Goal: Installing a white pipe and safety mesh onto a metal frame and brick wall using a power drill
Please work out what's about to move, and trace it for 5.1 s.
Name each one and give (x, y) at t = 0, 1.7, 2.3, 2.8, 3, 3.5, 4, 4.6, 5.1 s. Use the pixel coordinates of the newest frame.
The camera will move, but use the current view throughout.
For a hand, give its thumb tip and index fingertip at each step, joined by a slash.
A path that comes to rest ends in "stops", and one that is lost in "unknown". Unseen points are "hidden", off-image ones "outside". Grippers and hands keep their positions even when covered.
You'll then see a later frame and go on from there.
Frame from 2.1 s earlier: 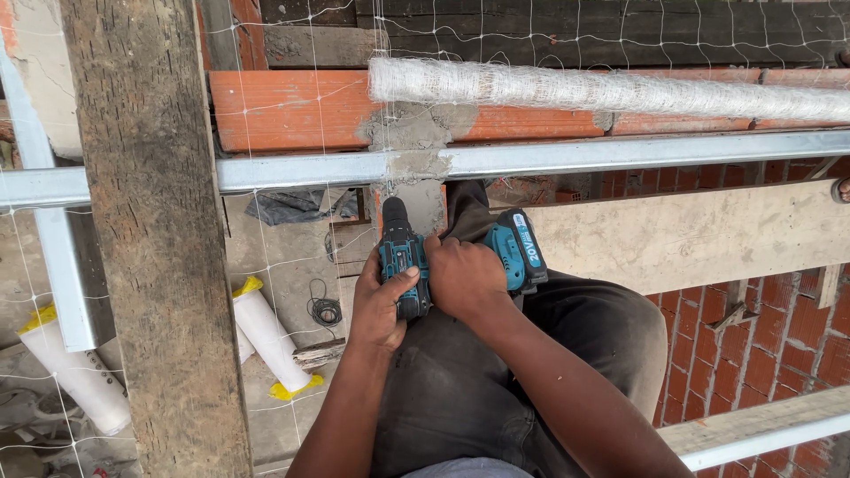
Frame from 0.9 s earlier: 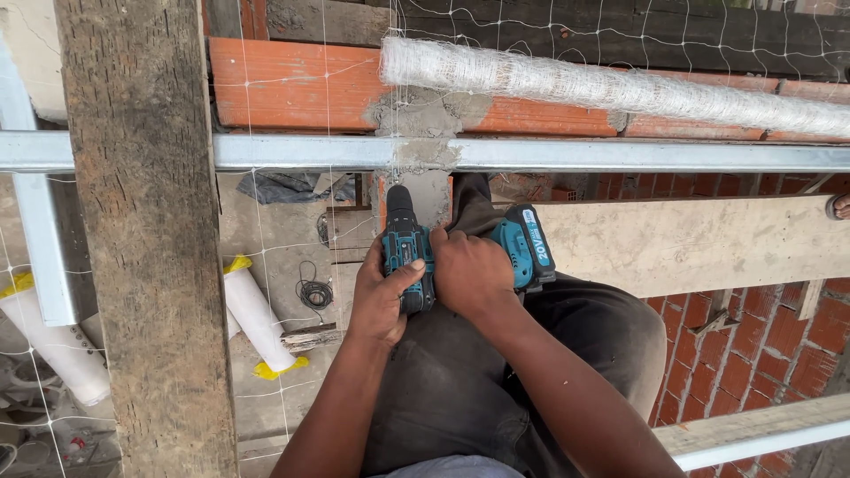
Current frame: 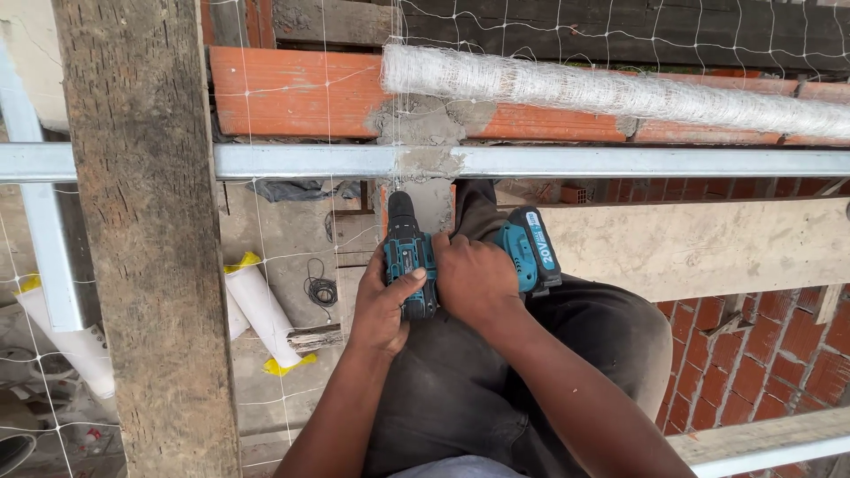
teal cordless drill: (410, 259) (517, 415) (504, 394) (526, 387) (540, 383) stops
roll of white mesh netting: (616, 94) (778, 198) (790, 218) (715, 167) (693, 182) (628, 174) (595, 173) (582, 177) (570, 180)
left hand: (426, 270)/(396, 238) (400, 170)/(403, 130) (406, 217)/(422, 181) (427, 207)/(452, 163) (441, 230)/(466, 188) (399, 230)/(407, 193) (401, 237)/(409, 197) (400, 242)/(406, 203) (398, 246)/(403, 199)
right hand: (451, 261)/(446, 237) outside/(555, 429) (520, 450)/(541, 421) unknown

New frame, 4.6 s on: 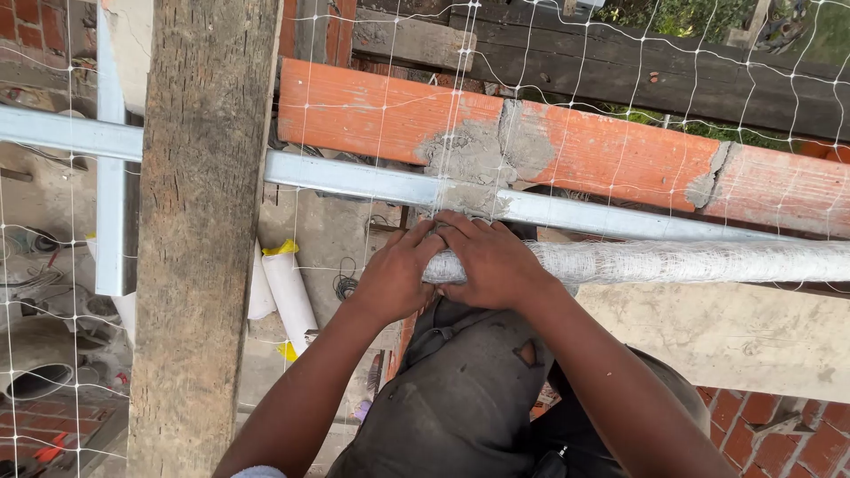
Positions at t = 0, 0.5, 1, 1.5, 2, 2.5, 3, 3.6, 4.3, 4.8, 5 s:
roll of white mesh netting: (636, 262) (623, 262) (625, 262) (621, 266) (623, 263) (621, 265) (622, 267) (618, 266) (616, 266) stops
left hand: (428, 284)/(442, 246) (425, 289)/(440, 242) (424, 292)/(437, 246) (424, 257)/(427, 240) (432, 214)/(429, 216) (426, 216)/(423, 220) (430, 216)/(433, 223) (427, 217)/(429, 229) (429, 215)/(440, 205) (422, 223)/(427, 213) (420, 219)/(428, 211)
right hand: (442, 293)/(438, 233) (432, 292)/(442, 239) (436, 297)/(447, 248) (439, 300)/(445, 249) stops

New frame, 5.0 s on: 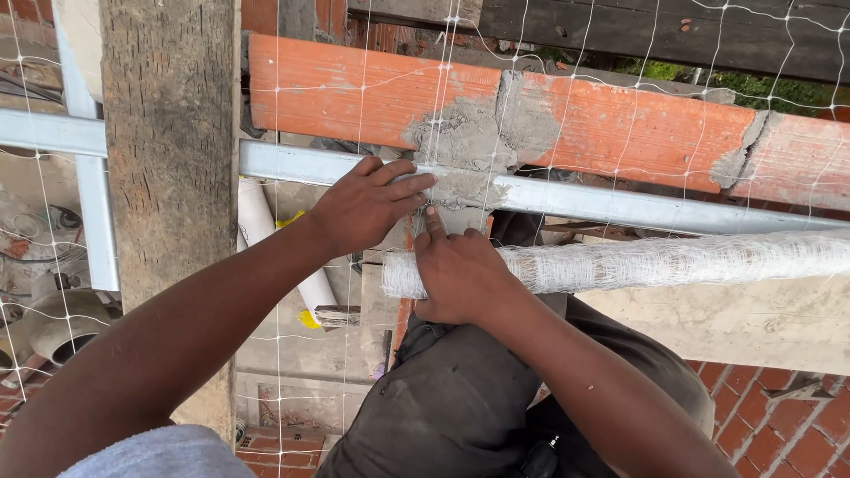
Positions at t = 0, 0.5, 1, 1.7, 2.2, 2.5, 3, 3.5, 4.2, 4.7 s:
roll of white mesh netting: (618, 264) (603, 262) (603, 261) (608, 263) (607, 266) (602, 264) (596, 261) (593, 264) (600, 264) (591, 263)
left hand: (408, 209)/(416, 199) (408, 213)/(415, 207) (417, 203)/(426, 159) (422, 208)/(419, 131) (420, 207)/(417, 128) (422, 207)/(417, 127) (419, 206)/(413, 128) (419, 203)/(414, 125) (394, 230)/(417, 217) (397, 232)/(420, 213)

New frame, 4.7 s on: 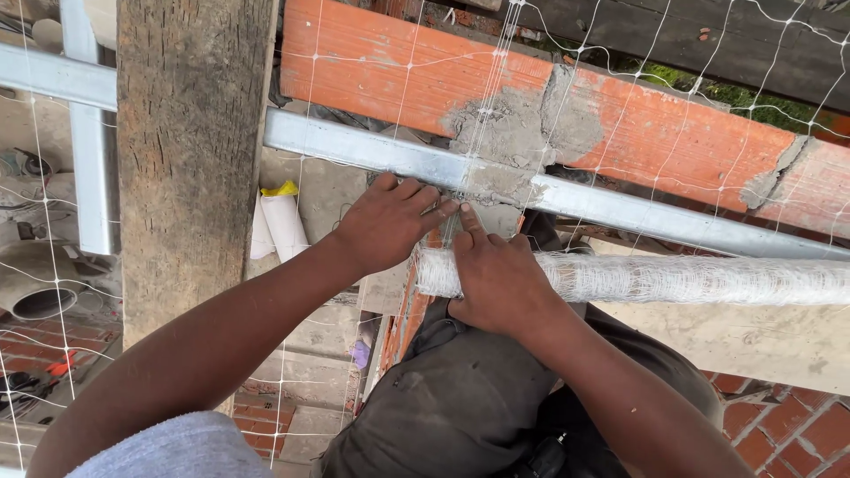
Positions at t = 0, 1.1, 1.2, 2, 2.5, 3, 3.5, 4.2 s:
teal cordless drill: (546, 459) (546, 459) (546, 459) outside outside outside (490, 314) (474, 298)
roll of white mesh netting: (634, 280) (642, 275) (638, 280) (711, 295) (778, 347) (789, 348) (688, 299) (692, 299)
left hand: (426, 225)/(452, 208) (464, 314)/(457, 241) (458, 303)/(459, 241) (452, 294)/(453, 239) (453, 289)/(457, 232) (457, 284)/(455, 242) (450, 290)/(452, 234) (440, 290)/(433, 220)
right hand: (462, 303)/(468, 250) (472, 299)/(472, 236) (472, 304)/(472, 233) outside outside outside (508, 339)/(502, 289) (501, 309)/(503, 281)

